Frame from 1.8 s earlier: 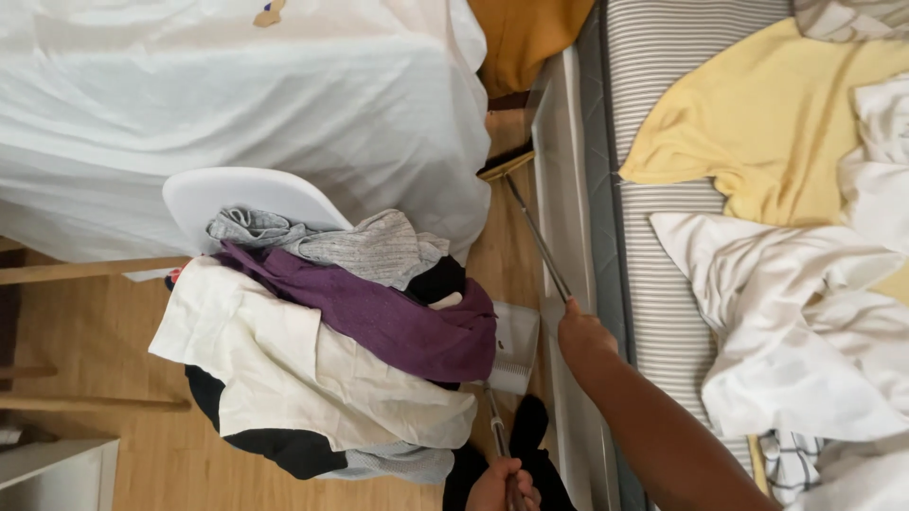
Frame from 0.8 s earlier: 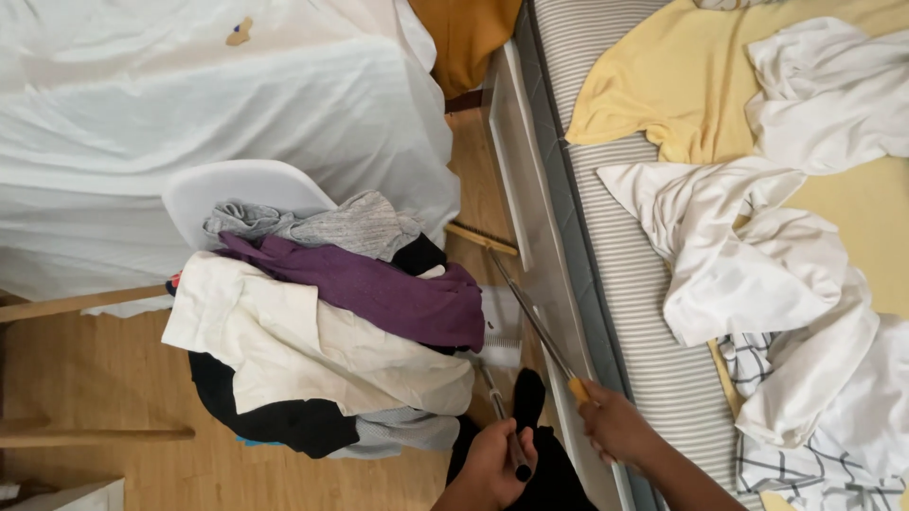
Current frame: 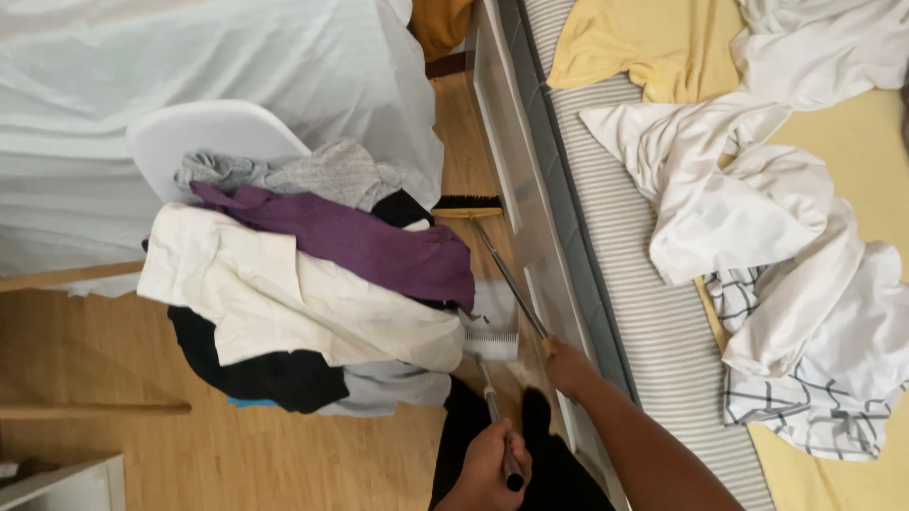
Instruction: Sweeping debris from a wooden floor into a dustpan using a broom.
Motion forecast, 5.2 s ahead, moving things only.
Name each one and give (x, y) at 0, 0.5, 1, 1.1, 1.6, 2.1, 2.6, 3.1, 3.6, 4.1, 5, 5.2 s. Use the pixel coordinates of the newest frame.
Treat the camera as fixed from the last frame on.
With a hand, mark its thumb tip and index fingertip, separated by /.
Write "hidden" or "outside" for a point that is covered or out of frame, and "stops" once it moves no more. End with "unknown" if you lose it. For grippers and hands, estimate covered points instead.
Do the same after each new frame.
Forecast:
yellow broom with metal handle: (506, 273) (544, 308) (566, 379) (561, 397) (552, 506) outside outside outside outside outside outside outside
white long-handled dustpan: (491, 321) (506, 349) (524, 405) (517, 421) (486, 493) outside outside outside outside outside outside outside
left hand: (507, 421)/(509, 434) (561, 483)/(570, 504) outside outside outside outside outside outside outside outside outside outside
right hand: (553, 348)/(551, 330) (615, 390)/(606, 365) (641, 464)/(629, 440) (641, 485)/(629, 457) outside outside outside outside outside outside outside outside

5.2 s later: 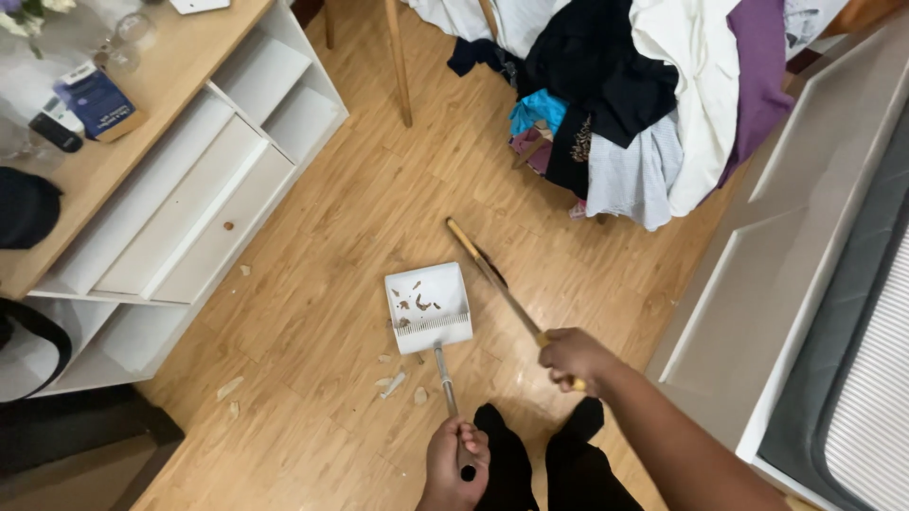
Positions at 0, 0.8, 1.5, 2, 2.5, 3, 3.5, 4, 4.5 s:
yellow broom with metal handle: (513, 301) (559, 308) (558, 337) (630, 345) (673, 349) (642, 341) (602, 303) (509, 290) (480, 220)
white long-handled dustpan: (429, 307) (480, 324) (543, 334) (581, 345) (613, 346) (603, 326) stops
left hand: (461, 415)/(462, 427) (505, 437)/(503, 451) (582, 456)/(591, 470) (680, 455)/(690, 462) (737, 448)/(740, 452) (633, 434)/(657, 447) (625, 358)/(631, 373) (528, 352)/(533, 363) (511, 291)/(522, 297)
right hand: (543, 363)/(542, 347) (569, 367)/(568, 370) (620, 433)/(607, 395) (701, 447)/(676, 414) (739, 438)/(715, 424) (701, 426)/(684, 407) (623, 373)/(613, 379) (526, 361)/(523, 369) (501, 305)/(513, 289)

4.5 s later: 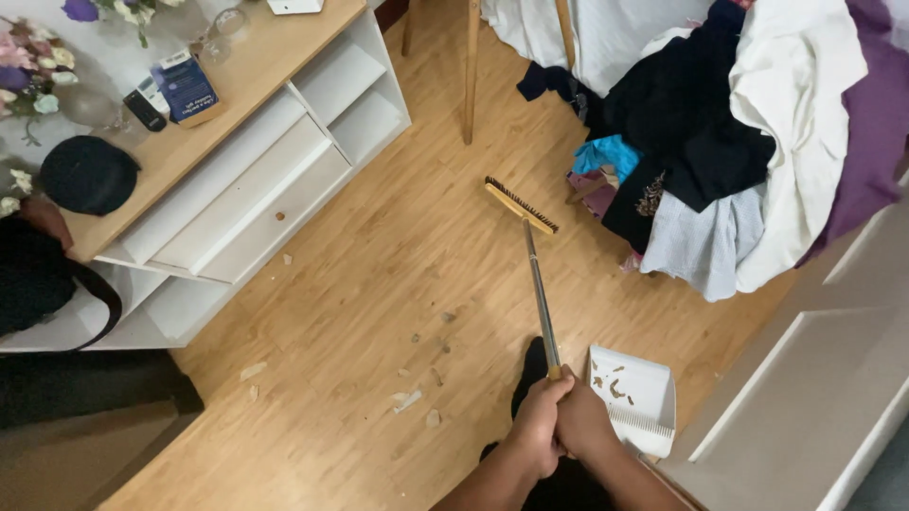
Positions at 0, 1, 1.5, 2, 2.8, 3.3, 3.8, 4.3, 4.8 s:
yellow broom with metal handle: (540, 291) (550, 217) (525, 272) (474, 324) (430, 215) (424, 131) (395, 57) (402, 15) (411, 5)
left hand: (566, 376)/(574, 381) (569, 275)/(576, 268) (553, 332)/(574, 337) (497, 352)/(514, 360) (399, 212)/(412, 206) (405, 116)/(410, 111) (384, 42)/(386, 28) (387, 6)/outside outside
right hand: (551, 386)/(562, 367) (565, 262)/(557, 280) (547, 345)/(554, 336) (487, 365)/(480, 370) (430, 189)/(410, 189) (405, 103)/(403, 107) (379, 27)/(384, 29) outside outside

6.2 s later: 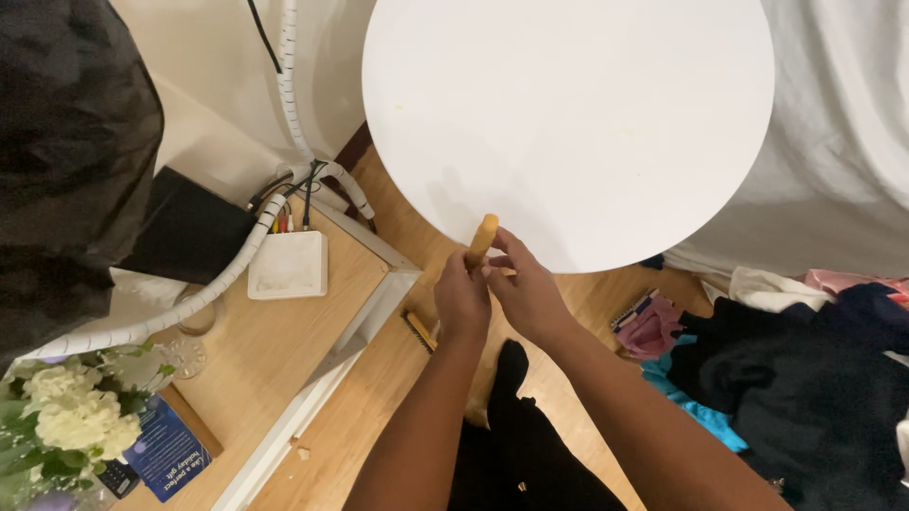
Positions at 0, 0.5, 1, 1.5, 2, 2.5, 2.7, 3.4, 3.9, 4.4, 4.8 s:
yellow broom with metal handle: (472, 258) (460, 252) (442, 290) (442, 290) (442, 290) (442, 290) (442, 290) hidden hidden hidden hidden
dark navy garment: (653, 263) (653, 263) (653, 263) (653, 263) (653, 263) (653, 263) (653, 263) (653, 263) (653, 263) (653, 263) (632, 264)
left hand: (480, 263)/(474, 257) (485, 274)/(445, 243) (467, 312)/(425, 274) (471, 388)/(461, 363) (543, 421)/(544, 402) (632, 411)/(630, 394) (662, 406)/(663, 388) (654, 323)/(654, 307) (616, 303)/(622, 291) (605, 296)/(610, 289) (619, 292)/(614, 286)
right hand: (486, 271)/(493, 228) (486, 280)/(491, 229) (497, 307)/(503, 270) (507, 393)/(511, 361) (612, 446)/(612, 418) (680, 425)/(677, 405) (692, 411)/(689, 392) (658, 331)/(657, 321) (636, 315)/(641, 315) (615, 300)/(617, 290) (623, 304)/(617, 298)

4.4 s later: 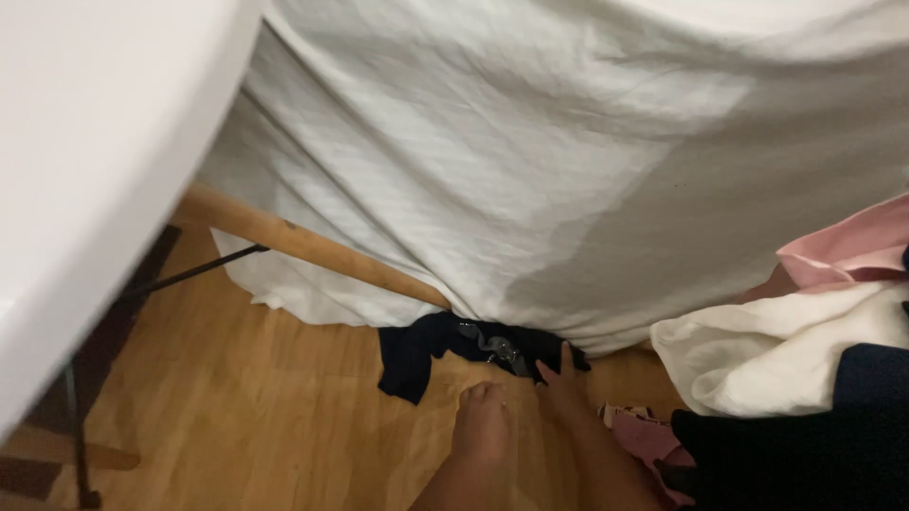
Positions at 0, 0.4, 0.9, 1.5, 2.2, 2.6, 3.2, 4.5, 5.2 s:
dark navy garment: (476, 345) (466, 353) (476, 366) (439, 358) (447, 352) (450, 364) (470, 415) hidden hidden
pink garment: (646, 444) (646, 444) (613, 457) (527, 386) (513, 439) (522, 428) outside hidden hidden
navy and beige checkered garment: (618, 414) (618, 414) (618, 414) (610, 456) (579, 421) (561, 410) (573, 415) hidden hidden
left hand: (498, 409)/(501, 390) (517, 385)/(508, 377) (544, 399)/(556, 387) (485, 314)/(498, 329) (515, 355)/(508, 356) (510, 348)/(500, 349) (546, 411)/(532, 414) unknown
right hand: (541, 381)/(535, 365) (542, 392)/(530, 389) (561, 420)/(559, 401) (594, 454)/(600, 427) (597, 439)/(595, 433) (611, 433)/(614, 433) (542, 502)/(597, 434) unknown

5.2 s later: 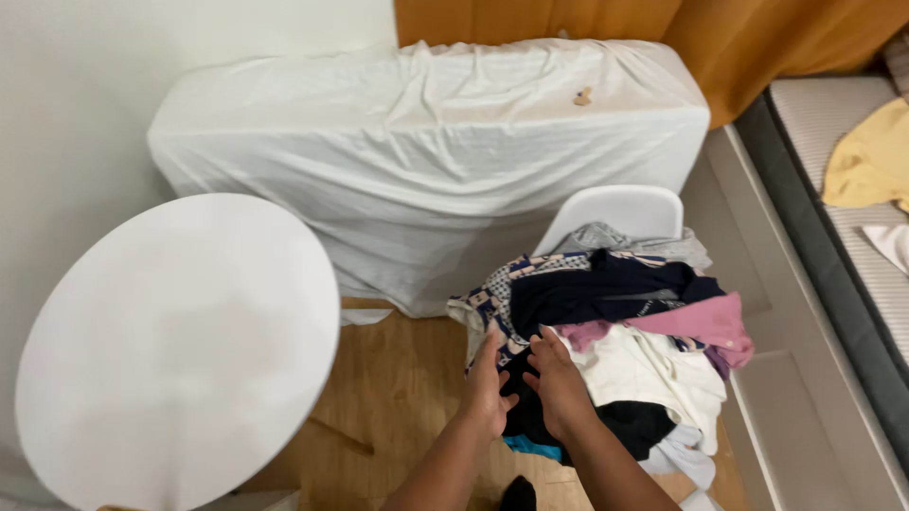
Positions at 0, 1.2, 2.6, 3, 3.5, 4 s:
yellow broom with metal handle: hidden outside outside outside outside (222, 497)
left hand: (489, 337)/(493, 341) (104, 509)/(116, 495) (245, 493)/(269, 477) (302, 503)/(309, 480) outside/(346, 503) outside
right hand: (538, 342)/(543, 332) (186, 462)/(193, 426) outside outside (352, 500)/(357, 508) outside

